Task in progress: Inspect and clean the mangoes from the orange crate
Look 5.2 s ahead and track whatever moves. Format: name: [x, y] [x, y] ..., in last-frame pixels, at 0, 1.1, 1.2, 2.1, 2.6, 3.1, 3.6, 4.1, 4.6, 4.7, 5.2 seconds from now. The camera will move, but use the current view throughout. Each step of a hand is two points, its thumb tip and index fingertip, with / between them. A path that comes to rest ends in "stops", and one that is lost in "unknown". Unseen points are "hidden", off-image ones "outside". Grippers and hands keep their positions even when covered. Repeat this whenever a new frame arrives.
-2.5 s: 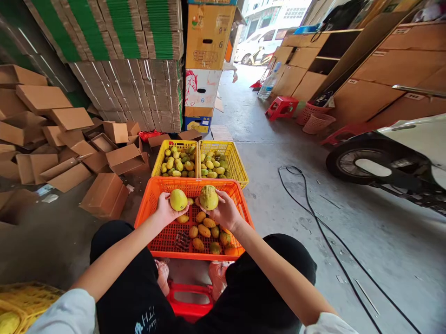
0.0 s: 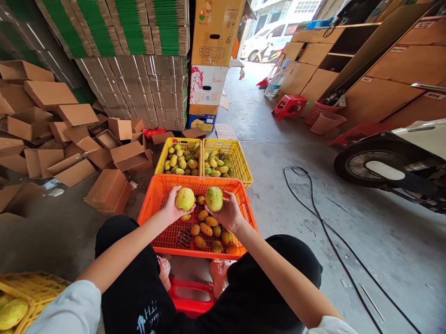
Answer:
left hand: [183, 188]/[189, 190] [183, 188]/[189, 191] [184, 190]/[190, 191] [198, 194]/[195, 195] [183, 188]/[192, 190] [191, 190]/[192, 189] [183, 189]/[188, 188] [185, 185]/[188, 186] [185, 186]/[192, 186] [186, 186]/[193, 187] [181, 187]/[188, 187]

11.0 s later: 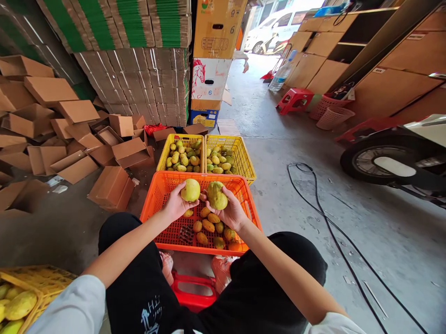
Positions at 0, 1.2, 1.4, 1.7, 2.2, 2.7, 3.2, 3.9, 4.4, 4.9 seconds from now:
blemished yellow-green mango: [217, 196] [218, 196] [216, 194] [219, 190] [216, 196] [223, 190] stops
right hand: [219, 187]/[214, 185] [219, 187]/[215, 185] [223, 187]/[216, 184] [227, 187]/[218, 179] [219, 188]/[214, 186] [228, 183]/[221, 181] [222, 186]/[220, 182] [231, 182]/[224, 180] [231, 181]/[220, 181] [227, 183]/[222, 181]

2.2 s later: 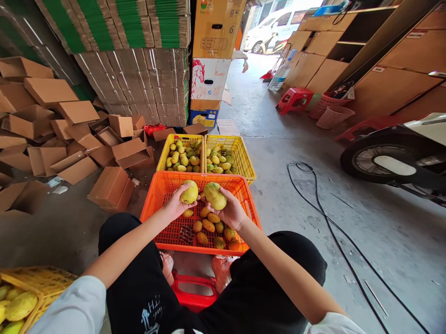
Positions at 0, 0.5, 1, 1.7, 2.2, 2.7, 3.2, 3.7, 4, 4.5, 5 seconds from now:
blemished yellow-green mango: [215, 196] [222, 190] [220, 191] [225, 191] [221, 190] [223, 192] [219, 189] [221, 194] [221, 194] [225, 192] [221, 196]
left hand: [191, 184]/[192, 185] [184, 181]/[191, 180] [189, 183]/[192, 184] [184, 180]/[190, 180] [183, 182]/[191, 181] [187, 183]/[190, 181] [187, 184]/[190, 182] [188, 183]/[191, 182] [189, 184]/[190, 184] [182, 181]/[187, 179] [189, 185]/[190, 185]
right hand: [218, 188]/[213, 186] [227, 183]/[220, 181] [221, 186]/[220, 182] [230, 182]/[223, 180] [230, 181]/[219, 181] [226, 183]/[221, 181] [227, 183]/[220, 181] [224, 184]/[219, 184] [224, 183]/[218, 183] [228, 181]/[223, 182] [222, 184]/[220, 186]

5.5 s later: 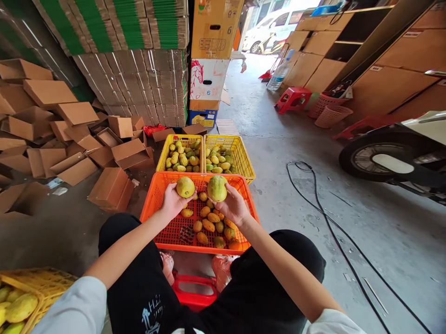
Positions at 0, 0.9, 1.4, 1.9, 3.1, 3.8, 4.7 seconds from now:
smooth yellow mango: [185, 186] [185, 186] [184, 187] [184, 188] [178, 192] [168, 233] [173, 237]
blemished yellow-green mango: [217, 188] [218, 190] [222, 194] [219, 192] [222, 191] [212, 232] [204, 233]
left hand: [178, 182]/[185, 178] [178, 181]/[184, 178] [183, 179]/[183, 179] [179, 180]/[184, 179] [180, 186]/[182, 186] [163, 232]/[165, 224] [173, 232]/[175, 231]
right hand: [226, 183]/[218, 179] [227, 186]/[218, 180] [225, 184]/[220, 184] [227, 186]/[220, 182] [230, 186]/[222, 181] [217, 227]/[208, 224] [210, 224]/[206, 225]

